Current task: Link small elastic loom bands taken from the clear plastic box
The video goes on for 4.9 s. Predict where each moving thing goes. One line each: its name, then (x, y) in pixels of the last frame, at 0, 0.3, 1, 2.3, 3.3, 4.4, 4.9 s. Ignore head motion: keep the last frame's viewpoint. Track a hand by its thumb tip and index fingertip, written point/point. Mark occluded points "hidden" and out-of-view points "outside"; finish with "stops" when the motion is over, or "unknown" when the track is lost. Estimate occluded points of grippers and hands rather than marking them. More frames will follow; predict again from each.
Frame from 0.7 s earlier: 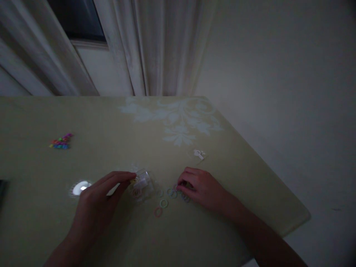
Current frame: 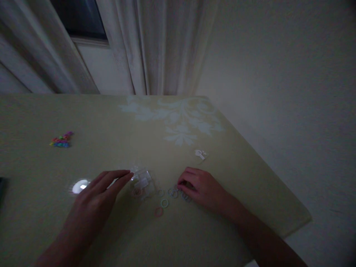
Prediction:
left hand: (119, 185)/(134, 177) (123, 191)/(138, 179) (135, 193)/(149, 185) (152, 197)/(159, 193) (149, 196)/(160, 188) (147, 195)/(156, 188) (145, 194)/(157, 186)
right hand: (179, 187)/(179, 187) (173, 191)/(172, 191) (174, 197)/(174, 194) (164, 197)/(164, 194) (172, 198)/(169, 196) stops

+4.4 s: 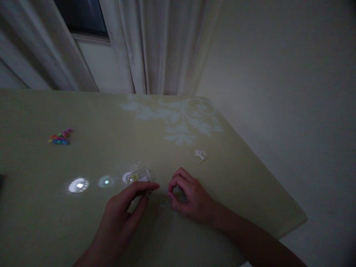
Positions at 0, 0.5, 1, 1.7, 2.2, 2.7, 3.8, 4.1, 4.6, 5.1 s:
bunch of pale blue loom bands: hidden hidden hidden (154, 198) (157, 199) (161, 205) (159, 204) (162, 208) stops
left hand: (147, 194)/(156, 187) (145, 193)/(157, 185) (149, 194)/(160, 189) (149, 196)/(157, 193) (151, 197)/(160, 192) (154, 203)/(164, 198) (155, 202)/(159, 198) (156, 204)/(163, 203) (153, 204)/(161, 199) (155, 205)/(162, 203)
right hand: (171, 197)/(169, 194) (172, 197)/(170, 194) (173, 195)/(172, 193) (174, 192)/(173, 190) (172, 196)/(171, 194) (165, 206)/(165, 205) (182, 191)/(184, 189) (164, 214)/(165, 210) (183, 193)/(183, 193) (181, 193)/(181, 191)

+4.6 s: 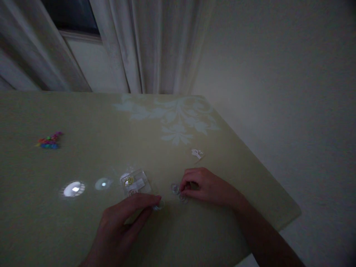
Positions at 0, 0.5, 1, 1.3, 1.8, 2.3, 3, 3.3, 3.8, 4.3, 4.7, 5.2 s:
left hand: (149, 207)/(158, 201) (151, 207)/(159, 205) (156, 209)/(161, 203) (155, 209)/(163, 207) (152, 208)/(161, 205) (146, 202)/(154, 198) (153, 207)/(161, 201) (150, 205)/(156, 201) stops
right hand: (180, 193)/(180, 193) (178, 193)/(178, 191) (167, 211)/(167, 206) (166, 215)/(166, 211) (170, 203)/(168, 201) (164, 213)/(163, 208) (161, 214)/(162, 210) (176, 186)/(175, 184) (178, 188)/(177, 188) (180, 184)/(178, 184) (178, 188)/(175, 186) (180, 189)/(179, 188)

